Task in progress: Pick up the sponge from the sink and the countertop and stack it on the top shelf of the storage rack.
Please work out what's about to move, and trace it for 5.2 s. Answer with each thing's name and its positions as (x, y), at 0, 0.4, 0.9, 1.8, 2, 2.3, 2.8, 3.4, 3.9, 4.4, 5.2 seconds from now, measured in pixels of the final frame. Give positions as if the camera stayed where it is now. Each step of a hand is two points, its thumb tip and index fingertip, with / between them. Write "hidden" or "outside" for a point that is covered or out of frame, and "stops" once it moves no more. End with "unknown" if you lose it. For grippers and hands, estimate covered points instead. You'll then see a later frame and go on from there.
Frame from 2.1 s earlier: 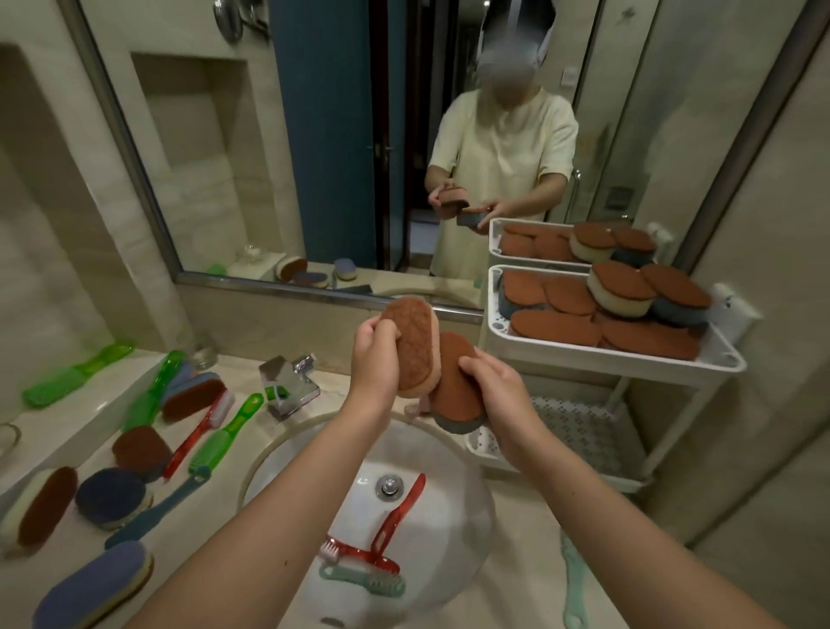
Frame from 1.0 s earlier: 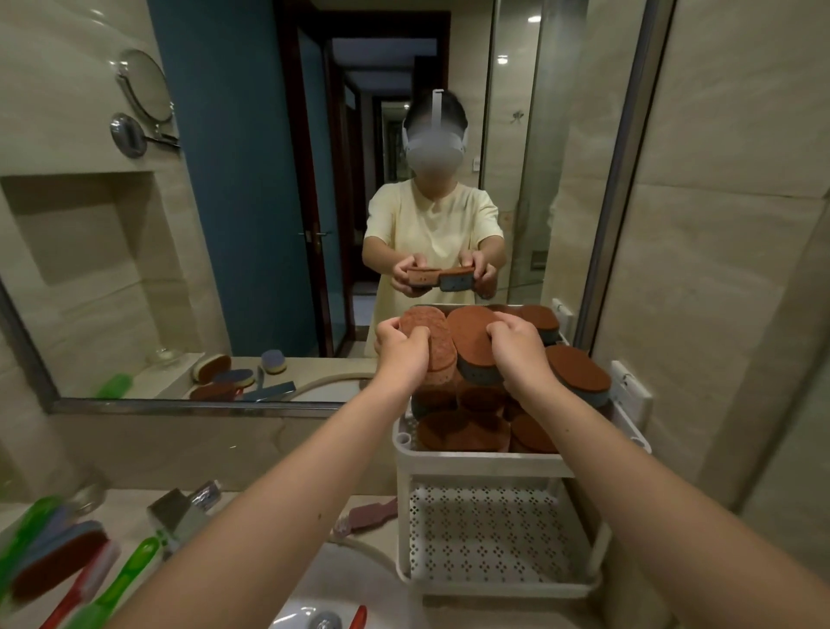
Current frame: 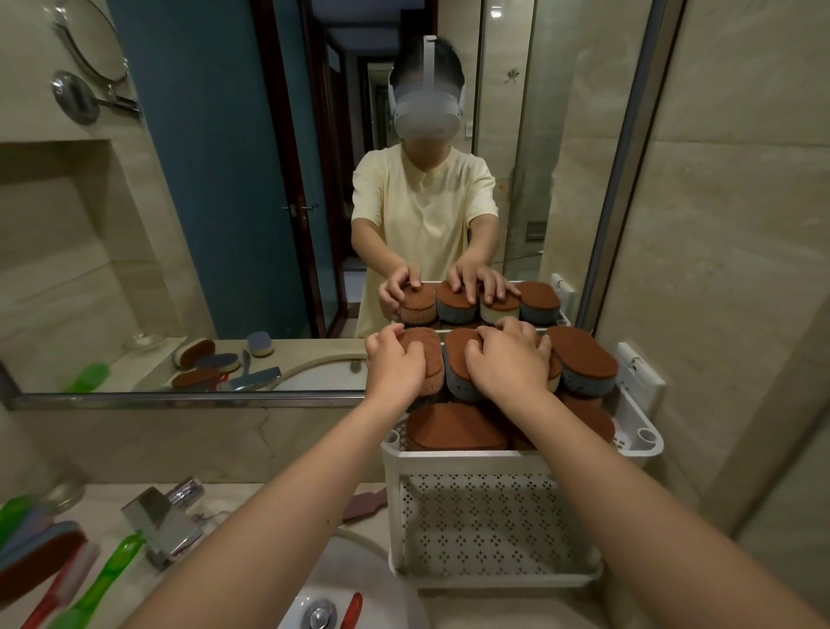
yellow sponge with brown top: outside outside outside outside outside outside outside outside outside (84, 546) (313, 425)
blue sponge with brown top: outside outside outside outside outside outside outside outside outside (159, 527) (370, 408)
left hand: (412, 337)/(400, 323) (401, 350)/(379, 327) (267, 449)/(266, 424) outside outside outside outside outside outside (48, 555)/(47, 561) (302, 432)/(292, 418)
right hand: (475, 338)/(480, 332) (451, 346)/(444, 327) (311, 459)/(290, 434) outside outside outside outside outside outside (123, 517)/(125, 509) (356, 406)/(367, 382)

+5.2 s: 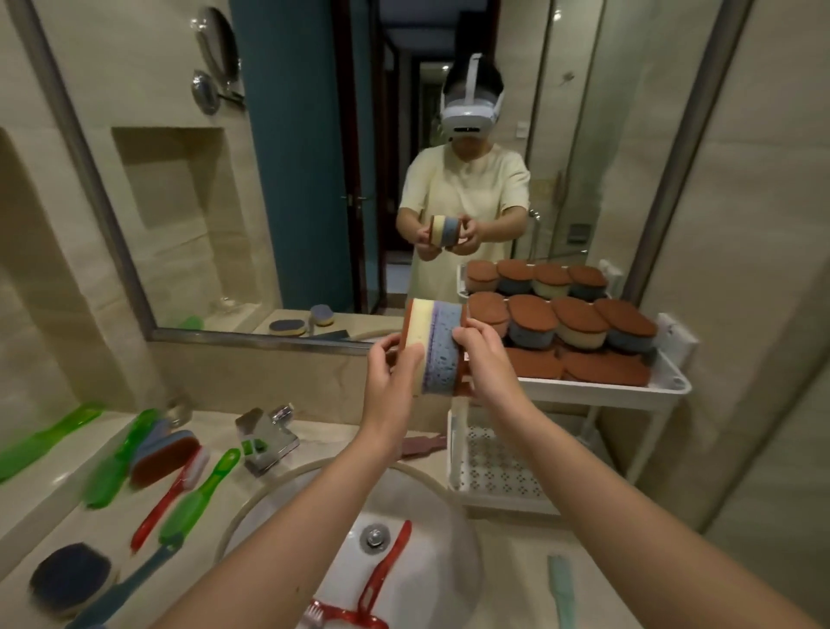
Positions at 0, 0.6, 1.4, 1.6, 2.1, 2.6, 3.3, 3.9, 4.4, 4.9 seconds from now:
yellow sponge with brown top: (418, 342) (532, 322) (535, 351) stops
blue sponge with brown top: (447, 348) (588, 316) (593, 351) (595, 350) (601, 358) stops
navy, yellow and brown sponge: (73, 577) (73, 577) (73, 577) (73, 577) (73, 577) (73, 577) (73, 577) (63, 576) (72, 583) (76, 548)
left hand: (417, 341)/(406, 334) (541, 345)/(527, 304) (527, 365)/(540, 327) (526, 362)/(542, 328) (457, 357)/(467, 330) (276, 439)/(281, 408) (74, 571)/(79, 534) outside outside outside
right hand: (454, 328)/(456, 317) (592, 339)/(595, 291) (600, 365)/(573, 326) (592, 362)/(570, 326) (496, 351)/(482, 312) (322, 422)/(301, 389) (136, 528)/(115, 497) (65, 588)/(61, 553) (46, 608)/(69, 541) (34, 553)/(65, 525)

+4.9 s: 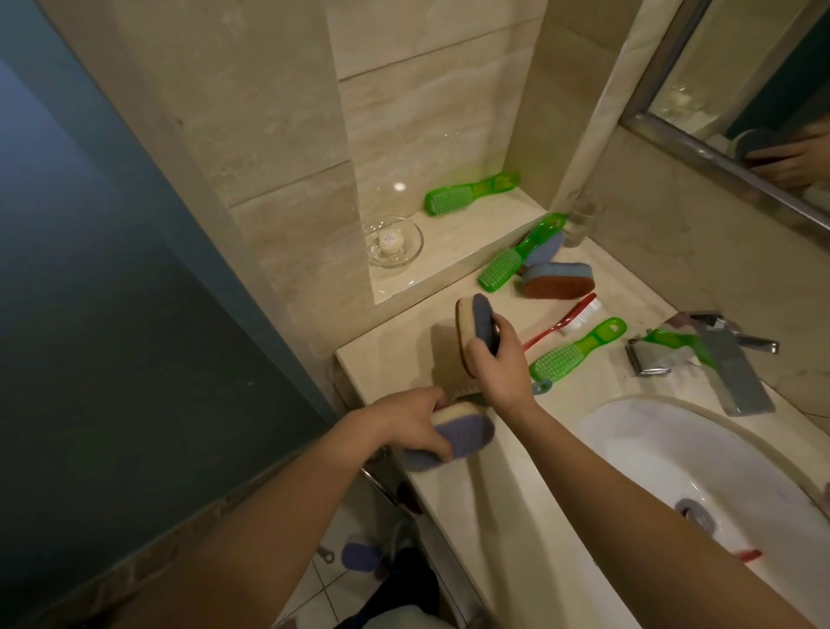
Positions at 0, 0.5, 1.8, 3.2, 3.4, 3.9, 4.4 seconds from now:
purple, yellow and brown sponge: (451, 436) (542, 362) hidden hidden hidden hidden hidden
navy, yellow and brown sponge: (476, 332) (603, 357) outside hidden hidden hidden hidden
left hand: (451, 455)/(444, 416) (581, 387)/(548, 364) unknown
right hand: (472, 335)/(484, 312) (668, 358)/(627, 375) unknown

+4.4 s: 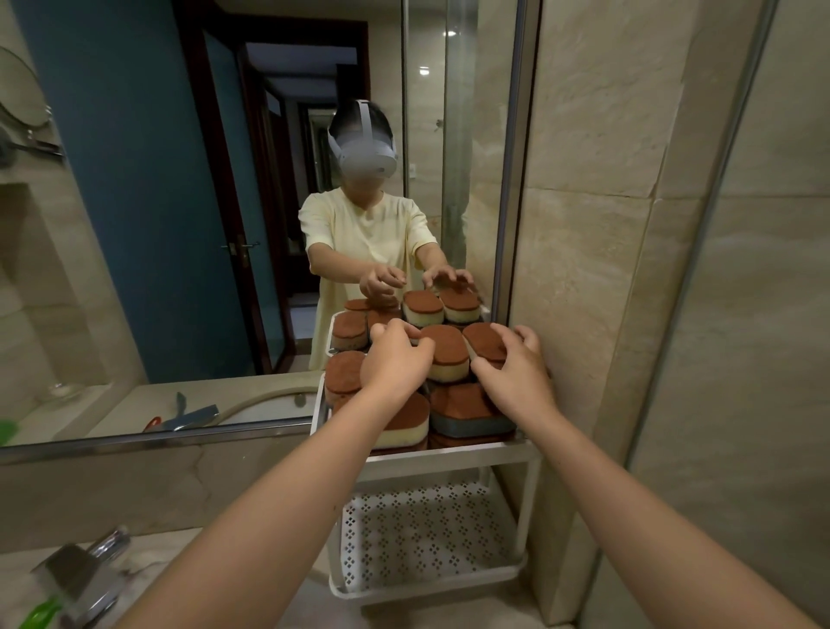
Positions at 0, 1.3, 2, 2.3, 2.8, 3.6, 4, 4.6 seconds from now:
left hand: (423, 336)/(417, 336) outside outside outside outside outside outside outside
right hand: (473, 355)/(490, 323) outside outside outside outside outside outside outside

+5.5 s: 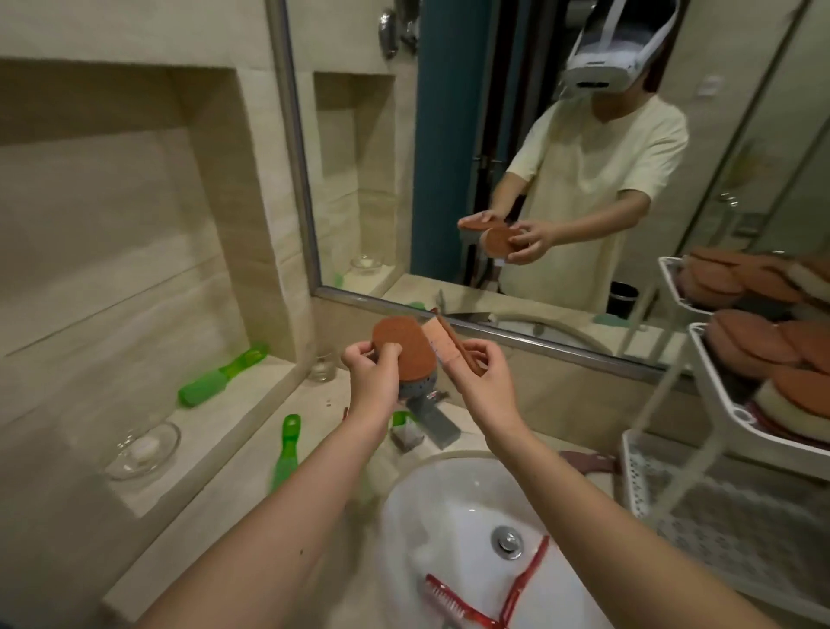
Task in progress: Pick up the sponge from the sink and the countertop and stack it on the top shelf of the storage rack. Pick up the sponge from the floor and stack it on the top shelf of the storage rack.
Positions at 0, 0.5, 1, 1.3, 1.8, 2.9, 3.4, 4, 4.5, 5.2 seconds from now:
blue sponge with brown top: (405, 354) (588, 311) (757, 306) (762, 299) (764, 305) (768, 324) (768, 324) hidden hidden hidden
purple, pink and brown sponge: (450, 346) (648, 313) outside outside (823, 327) (824, 332) (824, 332) hidden hidden hidden
left hand: (394, 345)/(375, 346) (641, 349)/(555, 284) (811, 334)/(741, 272) (810, 323)/(739, 270) (813, 333)/(748, 277) (628, 411)/(613, 379) (442, 581)/(442, 551) outside outside outside
right hand: (440, 349)/(457, 344) (658, 344)/(671, 303) outside outside outside (710, 450)/(699, 404) (500, 597)/(479, 549) outside outside outside

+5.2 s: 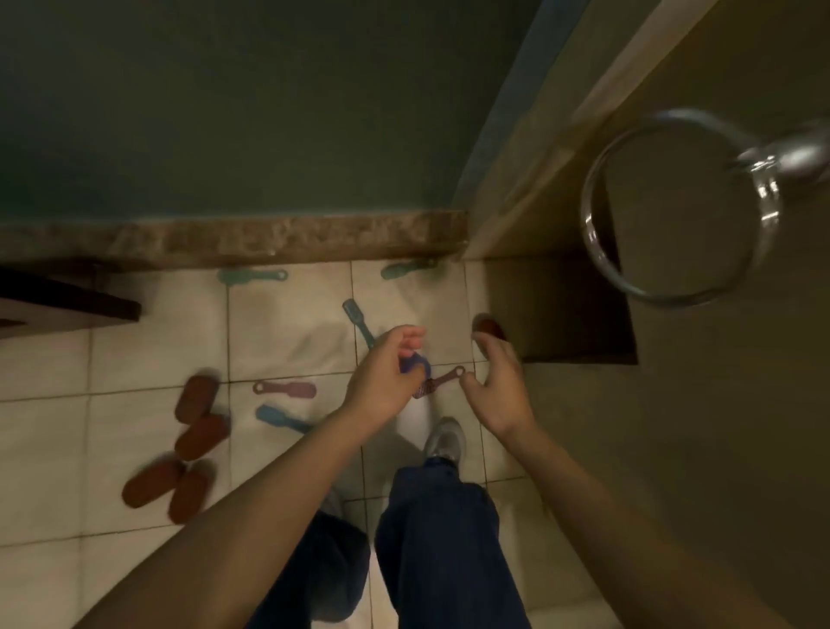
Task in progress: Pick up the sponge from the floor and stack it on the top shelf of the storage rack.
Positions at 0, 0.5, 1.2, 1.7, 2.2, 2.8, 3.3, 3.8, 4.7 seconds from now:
purple, pink and brown sponge: (415, 366) (415, 366) (418, 367) (442, 350) (432, 349) (407, 351) (382, 338) (373, 333) hidden
gray-blue sponge with brown top: (488, 329) (488, 329) (488, 329) (484, 334) (465, 345) (442, 340) (415, 329) (453, 331) hidden
left hand: (420, 369)/(424, 334) (416, 371)/(419, 343) (411, 378)/(417, 349) (444, 331)/(443, 345) (438, 345)/(428, 339) (409, 346)/(402, 338) (377, 334)/(360, 331) (387, 325)/(352, 308) unknown
right hand: (465, 373)/(473, 335) (435, 364)/(438, 341) (437, 363)/(439, 341) (469, 346)/(484, 322) (470, 349)/(486, 318) (435, 355)/(456, 324) (404, 351)/(424, 320) (423, 376)/(479, 303) unknown

